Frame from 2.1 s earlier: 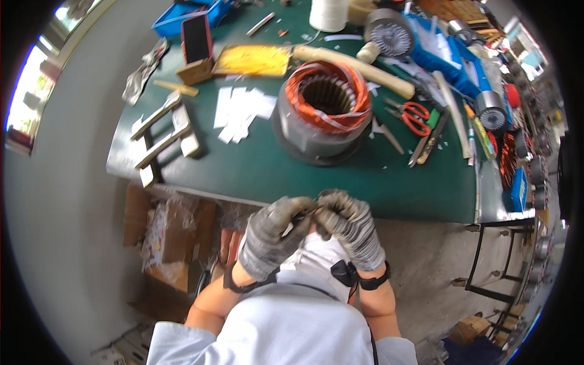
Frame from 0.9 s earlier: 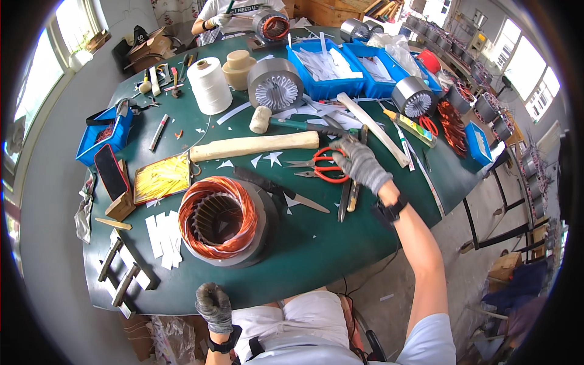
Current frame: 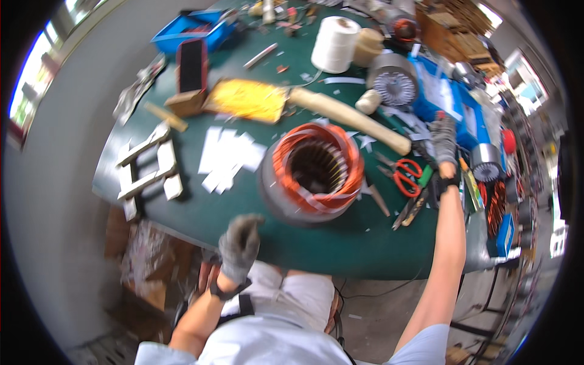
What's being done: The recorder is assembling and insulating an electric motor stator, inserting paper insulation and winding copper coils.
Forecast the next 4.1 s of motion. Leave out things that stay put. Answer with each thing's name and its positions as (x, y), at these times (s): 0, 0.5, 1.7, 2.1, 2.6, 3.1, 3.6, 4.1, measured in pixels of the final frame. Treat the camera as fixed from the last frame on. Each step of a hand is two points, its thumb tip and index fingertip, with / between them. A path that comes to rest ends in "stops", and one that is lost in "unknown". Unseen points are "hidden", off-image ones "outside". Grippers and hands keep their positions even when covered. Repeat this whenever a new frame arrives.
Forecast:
white binding cord: hidden (230, 231) (206, 260) (188, 271) (192, 269) (192, 267) (208, 274) (128, 263)
lighter with red button: (441, 117) (239, 229) (208, 250) (191, 279) (191, 278) (194, 276) (221, 267) (409, 214)
left hand: (251, 230)/(252, 224) (222, 232)/(222, 205) (206, 263)/(207, 259) (188, 278)/(187, 277) (192, 276)/(188, 272) (192, 276)/(189, 271) (207, 281)/(205, 276) (58, 243)/(59, 236)
right hand: (428, 121)/(432, 116) (242, 235)/(242, 227) (212, 257)/(211, 250) (193, 256)/(203, 279) (192, 253)/(200, 275) (198, 255)/(200, 276) (229, 268)/(211, 252) (401, 210)/(410, 199)

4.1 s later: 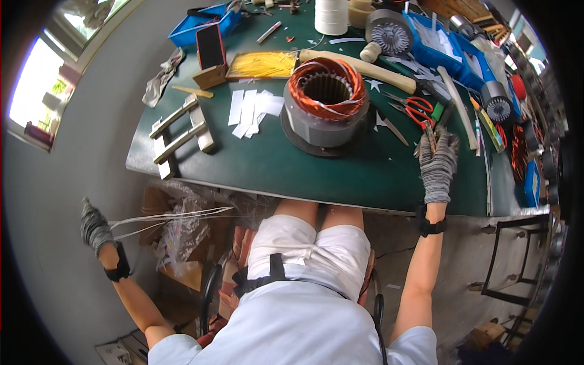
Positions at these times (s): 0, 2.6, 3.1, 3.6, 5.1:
white binding cord: (164, 218) (373, 193) (407, 196) (423, 237) (397, 210)
lighter with red button: (432, 140) (457, 123) stops
left hand: (95, 199)/(96, 194) (325, 193)/(351, 183) (285, 155)/(298, 150) (304, 110)/(318, 91) (338, 124)/(353, 117)
right hand: (424, 138)/(432, 129) (463, 253)/(470, 240) (440, 254)/(442, 240) (445, 258)/(447, 243) (468, 299)/(470, 289)

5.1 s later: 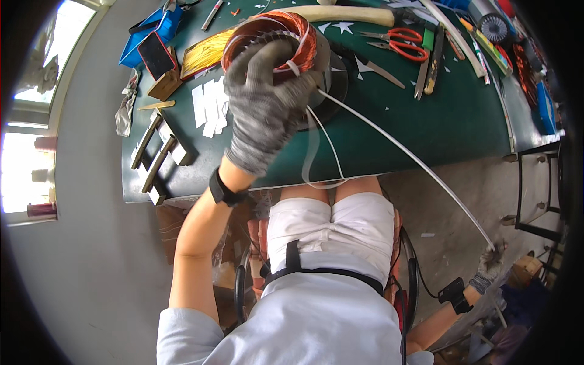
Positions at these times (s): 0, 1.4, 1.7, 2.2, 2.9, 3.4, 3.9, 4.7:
stator with copper windings: (281, 59) (279, 66) (279, 66) (279, 66) (279, 66) (280, 61) (272, 58) (269, 67)
white binding cord: (411, 157) (401, 160) (406, 164) (408, 232) (336, 103) (298, 203) (431, 140) (402, 121)
left hand: (303, 89)/(318, 74) (350, 185)/(355, 173) (391, 181)/(392, 169) (146, 217)/(146, 215) (250, 76)/(252, 54) (285, 66)/(269, 30) (313, 81)/(322, 59) (281, 164)/(287, 143)
right hand: (503, 246)/(503, 235) (473, 190)/(462, 195) (475, 191)/(466, 193) (535, 249)/(534, 245) (361, 114)/(363, 102) (307, 87)/(313, 52) (507, 235)/(509, 226) (450, 175)/(445, 178)

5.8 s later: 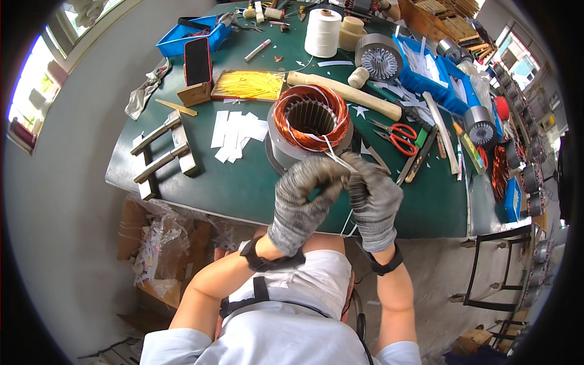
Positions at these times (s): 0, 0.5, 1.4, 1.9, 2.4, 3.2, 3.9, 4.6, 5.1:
white binding cord: (339, 161) (344, 183) (334, 197) (326, 196) (365, 189) (336, 187) (342, 217) (364, 222) (332, 169)
left hand: (339, 186)/(342, 175) (334, 208)/(339, 188) (310, 151)/(323, 134) (309, 158)/(325, 146) (312, 139)/(320, 116) (322, 139)/(323, 117) (316, 148)/(316, 138) (317, 144)/(318, 134) (316, 148)/(316, 129)
right hand: (347, 177)/(346, 163) (350, 201)/(352, 193) (343, 190)/(351, 171) (356, 159)/(345, 156) (373, 188)/(379, 167) (355, 159)/(359, 143) (389, 326)/(390, 322) (404, 279)/(410, 273) (338, 177)/(326, 172)

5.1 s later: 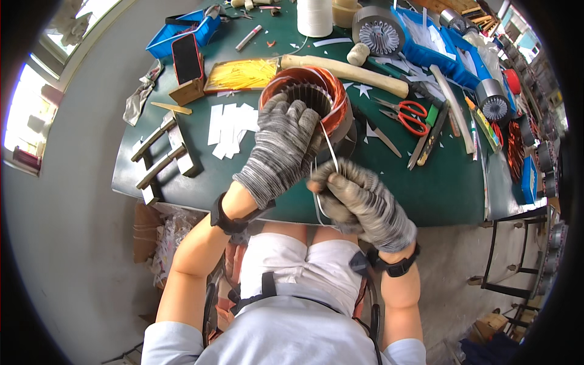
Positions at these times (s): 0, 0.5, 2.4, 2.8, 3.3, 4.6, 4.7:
white binding cord: (332, 160) (329, 189) (377, 194) (333, 160) (340, 193) (327, 191) (326, 190)
left hand: (316, 136)/(314, 115) (322, 132)/(320, 117) (302, 139)/(307, 124) (312, 134)/(314, 121) (317, 141)/(316, 121) (315, 135)/(313, 122) (317, 130)/(316, 118)
right hand: (339, 169)/(326, 163) (356, 163)/(337, 164) (410, 312)/(408, 307) (355, 207)/(349, 198) (348, 167)/(362, 154) (356, 174)/(334, 176) (367, 237)/(362, 229)

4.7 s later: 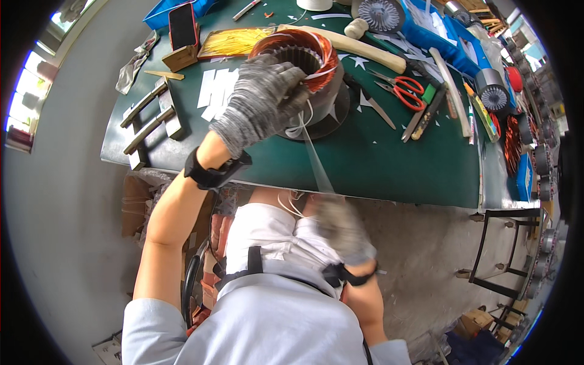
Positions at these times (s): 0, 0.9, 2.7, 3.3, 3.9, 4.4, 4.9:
white binding cord: (313, 160) (311, 160) (336, 168) (313, 124) (284, 161) (366, 178) (311, 161)
left hand: (303, 91)/(301, 79) (297, 94)/(298, 74) (292, 97)/(298, 77) (305, 97)/(306, 71) (305, 99)/(306, 66) (288, 88)/(290, 67) (303, 91)/(308, 68)
right hand: (355, 211)/(349, 203) (356, 172)/(359, 130) (413, 240)/(416, 235) (350, 92)/(340, 94) (339, 102)/(318, 104) (430, 248)/(422, 247) (328, 106)/(342, 72)

